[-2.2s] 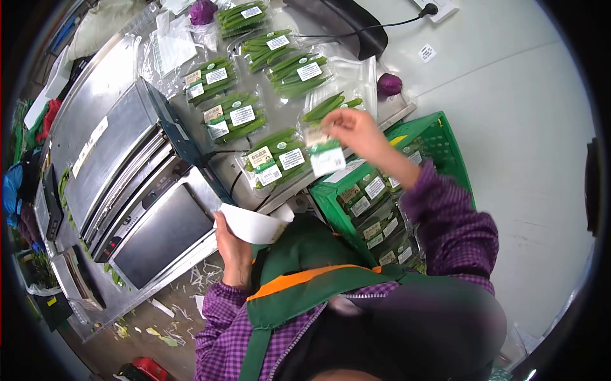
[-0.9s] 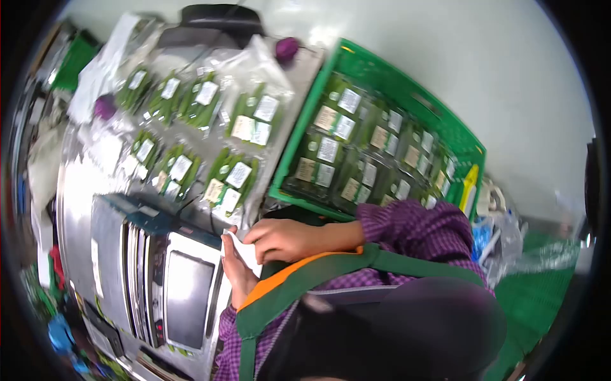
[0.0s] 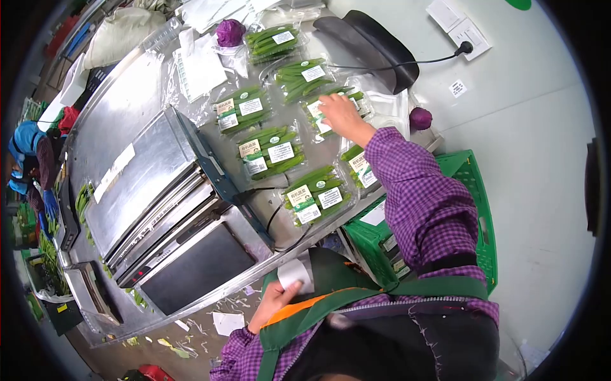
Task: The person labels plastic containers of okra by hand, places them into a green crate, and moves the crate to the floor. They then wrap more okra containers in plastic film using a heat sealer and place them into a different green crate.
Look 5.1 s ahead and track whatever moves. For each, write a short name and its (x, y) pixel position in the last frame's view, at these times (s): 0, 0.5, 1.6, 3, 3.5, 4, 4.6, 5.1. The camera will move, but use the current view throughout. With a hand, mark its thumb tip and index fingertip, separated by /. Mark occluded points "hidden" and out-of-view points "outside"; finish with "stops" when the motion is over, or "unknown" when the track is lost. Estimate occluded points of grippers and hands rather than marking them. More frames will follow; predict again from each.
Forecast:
white label backing strip: (295, 276) (287, 258) (268, 244) (272, 262) (274, 270) (275, 271) (298, 274) hidden
left hand: (299, 285)/(305, 281) (277, 251)/(293, 247) (282, 261)/(288, 251) (260, 251)/(273, 247) (263, 259)/(289, 269) (265, 264)/(282, 264) (283, 259)/(300, 259) (315, 279)/(313, 270)
right hand: (325, 120)/(322, 109) (309, 273)/(298, 267) (294, 53)/(296, 44) (301, 269)/(298, 266) (286, 83)/(289, 76) (276, 149)/(268, 139) (319, 280)/(317, 276) (287, 63)/(290, 60)

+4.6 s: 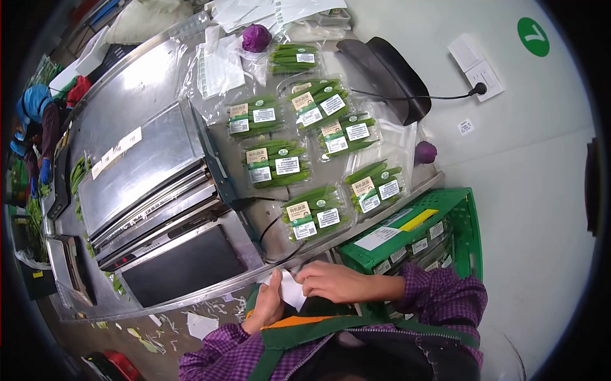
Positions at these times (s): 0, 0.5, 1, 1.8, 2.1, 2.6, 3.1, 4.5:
clear okra container: (294, 59) (294, 59) (294, 59) (283, 62) (292, 62) (311, 40) (472, 236) (397, 330)
clear okra container: (253, 116) (253, 116) (253, 116) (253, 116) (254, 118) (244, 116) (246, 80) (405, 305)
beige and green label sticker: hidden (303, 86) (279, 52) (294, 57) (300, 60) (398, 131) (488, 241) (397, 331)
left hand: (274, 271)/(291, 274) (301, 295)/(300, 286) (217, 280)/(220, 285) (237, 103)/(239, 87) (255, 109)/(251, 92) (251, 97)/(248, 91) (233, 64)/(233, 66) (408, 327)/(426, 320)
right hand: (310, 296)/(308, 292) (309, 78)/(312, 76) (282, 53)/(289, 46) (317, 46)/(317, 47) (319, 63)/(324, 62) (315, 49)/(317, 49) (473, 284)/(472, 274) (401, 350)/(399, 355)

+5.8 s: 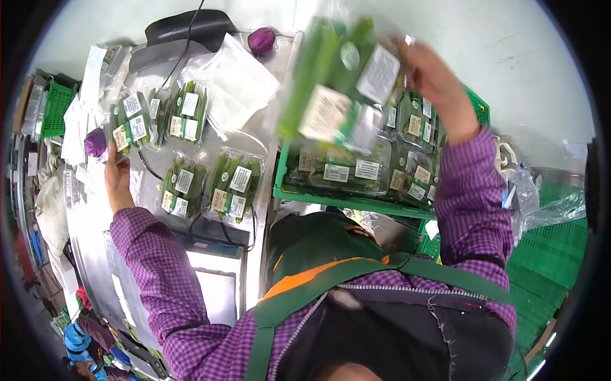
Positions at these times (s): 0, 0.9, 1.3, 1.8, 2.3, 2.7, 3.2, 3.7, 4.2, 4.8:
clear okra container: (186, 114) (186, 114) (186, 114) (186, 114) (186, 114) (186, 114) (186, 114) (186, 114) (186, 114) (272, 44)
clear okra container: (344, 88) (396, 150) (380, 164) stops
clear okra container: (182, 187) (182, 187) (182, 187) (182, 187) (181, 191) (131, 161) (432, 169) (430, 173) hidden hidden
clear okra container: (234, 186) (234, 186) (234, 186) (234, 186) (220, 199) (378, 81) (450, 175) (449, 177) hidden hidden
clear okra container: (130, 121) (337, 137) (328, 153) (325, 148) stops
beige and green label sticker: (342, 120) (406, 169) (385, 181) stops
beige and green label sticker: (183, 128) (183, 128) (183, 128) (183, 128) (183, 128) (183, 128) (183, 128) (183, 128) (183, 128) (253, 58)
beige and green label sticker: hidden (147, 132) (147, 132) (147, 132) (147, 132) (147, 132) (147, 132) (147, 132) (147, 132) (164, 115)
beige and green label sticker: (129, 132) hidden hidden (326, 163) stops
left hand: (112, 144)/(119, 143) (374, 180)/(363, 127) (346, 189)/(359, 140) (179, 176)/(162, 166) (173, 181)/(164, 180) (108, 169)/(112, 164) (423, 156)/(416, 151) (416, 159)/(400, 141) (156, 155)/(158, 154) (135, 129)/(142, 128)
right hand: (386, 49)/(370, 49) (416, 154)/(405, 147) (402, 174)/(404, 172) (231, 146)/(236, 142) (216, 178)/(224, 173) (450, 43)/(429, 40) (461, 144)/(456, 144) (454, 140)/(449, 132) (211, 89)/(217, 80) (336, 44)/(330, 50)

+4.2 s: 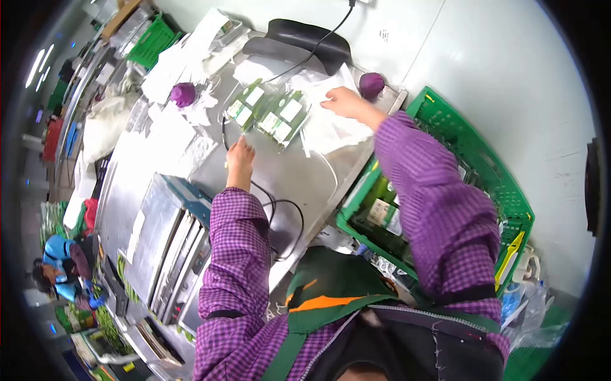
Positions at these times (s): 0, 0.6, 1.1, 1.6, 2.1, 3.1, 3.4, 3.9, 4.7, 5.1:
clear okra container: (246, 105) (248, 92) (355, 84) (494, 210) hidden hidden hidden hidden hidden hidden
clear okra container: (284, 118) (394, 100) (454, 163) (473, 185) hidden hidden hidden hidden hidden hidden
beige and green label sticker: (275, 127) (376, 104) (441, 152) hidden hidden hidden hidden hidden hidden hidden
beige and green label sticker: (240, 112) (271, 108) (327, 103) (492, 204) hidden hidden hidden hidden hidden hidden
left hand: (241, 136)/(243, 137) (230, 104)/(237, 106) (323, 125)/(328, 125) (485, 212)/(479, 211) (493, 328)/(502, 305) outside outside outside outside outside
right hand: (320, 107)/(326, 102) (441, 122)/(433, 124) (466, 201)/(465, 198) (479, 307)/(484, 295) (409, 374)/(411, 368) outside outside outside outside outside

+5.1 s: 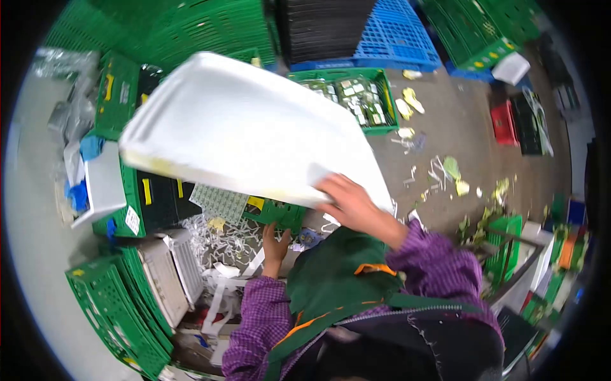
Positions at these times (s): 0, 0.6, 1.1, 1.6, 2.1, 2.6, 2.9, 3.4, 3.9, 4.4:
white foam lid: (258, 133) (211, 90) stops
left hand: (289, 231)/(274, 222) (316, 223)/(310, 218) (362, 159)/(354, 159) (342, 126)/(339, 127) (304, 103)/(294, 103) (300, 94)/(291, 90) (302, 82)/(299, 79) (306, 84)/(305, 79) (310, 81)/(307, 82) (308, 81)/(303, 86)
right hand: (319, 206)/(318, 189) (248, 160)/(243, 151) (364, 124)/(363, 125) (344, 92)/(343, 90) (304, 86)/(305, 79) (315, 78)/(317, 79) (319, 85)/(320, 80) (327, 93)/(326, 87) stops

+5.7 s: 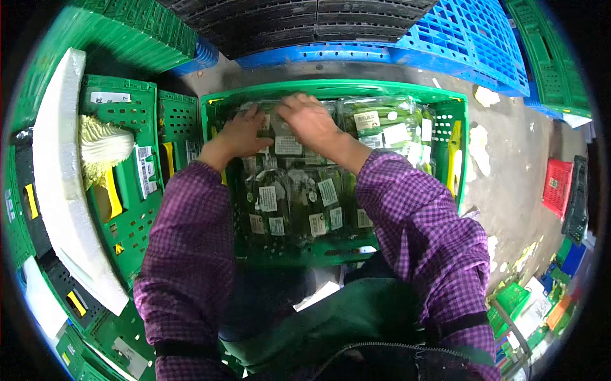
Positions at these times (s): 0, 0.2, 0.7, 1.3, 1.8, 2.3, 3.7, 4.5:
left hand: (270, 137)/(261, 113) (287, 143)/(273, 125) outside outside unknown
right hand: (294, 120)/(279, 106) (279, 155)/(268, 149) unknown

